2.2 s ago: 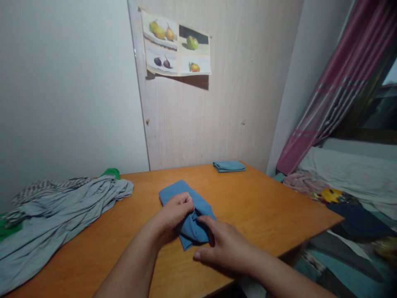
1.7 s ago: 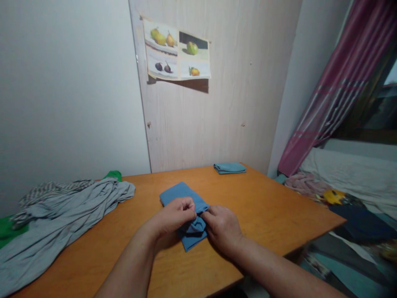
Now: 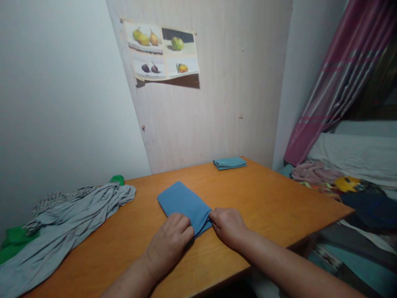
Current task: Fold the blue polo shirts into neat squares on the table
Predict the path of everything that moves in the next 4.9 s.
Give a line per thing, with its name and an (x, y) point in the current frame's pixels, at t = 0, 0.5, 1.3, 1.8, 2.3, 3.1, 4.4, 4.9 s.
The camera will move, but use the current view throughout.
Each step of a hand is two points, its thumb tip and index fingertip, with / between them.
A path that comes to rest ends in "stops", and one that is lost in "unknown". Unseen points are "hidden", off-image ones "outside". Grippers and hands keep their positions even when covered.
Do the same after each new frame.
blue polo shirt: (185, 206) (185, 209) (182, 211) (184, 211) (191, 218) (194, 216) (196, 211) (194, 212)
left hand: (189, 235)/(189, 240) (183, 241)/(188, 246) (182, 245)/(191, 246) (173, 213)/(172, 216) (164, 205)/(167, 218) (166, 217)/(176, 208) (193, 212)/(189, 197) (193, 212)/(184, 196)
right hand: (213, 220)/(213, 224) (219, 221)/(215, 217) (193, 204)/(190, 200) (173, 231)/(177, 209) (205, 239)/(195, 219) (202, 215)/(197, 211) (195, 220)/(195, 211) (190, 220)/(193, 204)

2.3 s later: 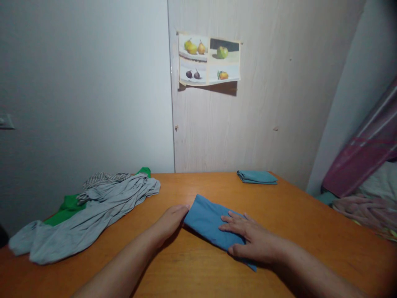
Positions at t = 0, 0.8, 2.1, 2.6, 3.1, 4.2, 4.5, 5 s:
left hand: (190, 205)/(191, 219) (189, 218)/(199, 211) (216, 221)/(211, 203) (216, 220)/(207, 201) (203, 204)/(195, 200) (205, 195)/(203, 194) (201, 198)/(199, 196) (215, 215)/(218, 206)
right hand: (230, 255)/(218, 229) (230, 227)/(222, 220) (224, 231)/(220, 220) (214, 228)/(217, 212) stops

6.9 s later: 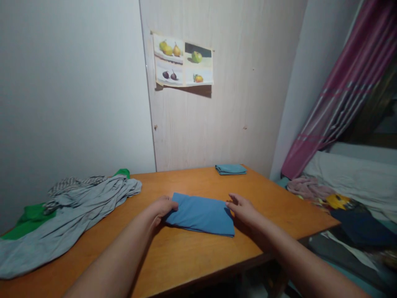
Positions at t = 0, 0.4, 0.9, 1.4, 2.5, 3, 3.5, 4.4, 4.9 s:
blue polo shirt: (200, 215) (197, 214) (197, 218) (189, 209) (229, 166) (230, 166) (231, 165) (199, 191) (204, 206)
left hand: (179, 210)/(177, 208) (176, 211)/(180, 203) (183, 205)/(183, 199) (174, 202)/(173, 196) (219, 162)/(217, 163) (220, 159)/(220, 162) (219, 158)/(221, 163) (189, 187)/(183, 185) (190, 198)/(184, 209)
right hand: (226, 203)/(226, 193) (204, 215)/(202, 193) (211, 213)/(211, 205) (215, 211)/(211, 211) (245, 163)/(247, 163) unknown

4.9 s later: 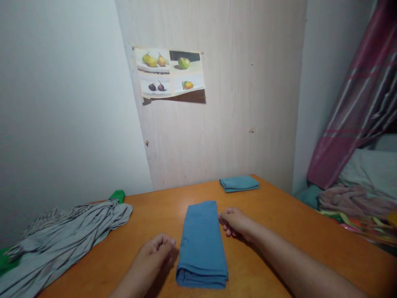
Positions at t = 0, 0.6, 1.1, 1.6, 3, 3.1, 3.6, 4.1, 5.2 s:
blue polo shirt: (202, 242) (196, 248) (183, 249) (183, 258) (193, 252) (188, 255) (189, 253) (168, 259) (168, 259)
left hand: (177, 239)/(170, 255) (174, 241)/(181, 252) (158, 232)/(157, 225) (157, 255)/(163, 243) unknown
right hand: (219, 215)/(223, 222) (195, 228)/(196, 223) (203, 214)/(203, 218) (185, 249)/(194, 227) (242, 207)/(242, 212) (241, 205)/(241, 211) (219, 218)/(220, 221) (219, 221)/(220, 223) (228, 224)/(224, 223)

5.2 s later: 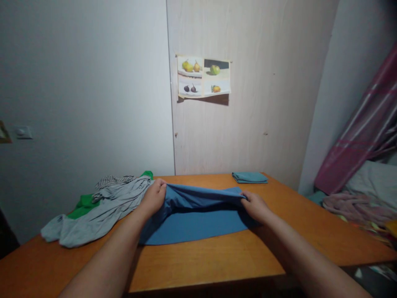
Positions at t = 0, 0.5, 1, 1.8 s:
blue polo shirt: (198, 214) (204, 215) (203, 218) (208, 214)
right hand: (241, 199)/(238, 199) (249, 176)/(247, 175) (237, 183)/(235, 178) (224, 192)/(227, 201)

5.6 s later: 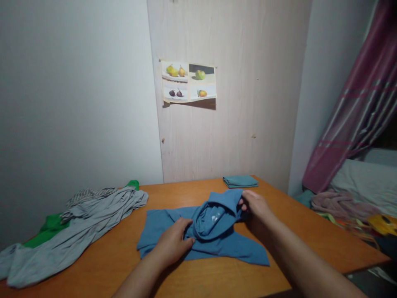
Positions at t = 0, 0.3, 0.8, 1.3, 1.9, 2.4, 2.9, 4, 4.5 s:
blue polo shirt: (202, 232) (209, 230) (216, 227) (216, 219) (194, 215) (184, 259) (185, 213) (187, 244) (187, 251)
left hand: (191, 239)/(194, 222) (201, 237)/(196, 219) (199, 226)/(197, 224) (168, 195)/(171, 195) (43, 141)/(47, 131) (88, 193)/outside (151, 176)/(140, 160) (139, 255)/(138, 263) (134, 273)/(131, 276)
right hand: (240, 195)/(241, 201) (251, 186)/(252, 192) (254, 179)/(256, 185) (265, 176)/(264, 180) (314, 127)/(290, 133) (327, 154)/(302, 140) (223, 168)/(224, 161) (248, 205)/(251, 207) (250, 233)/(244, 219)

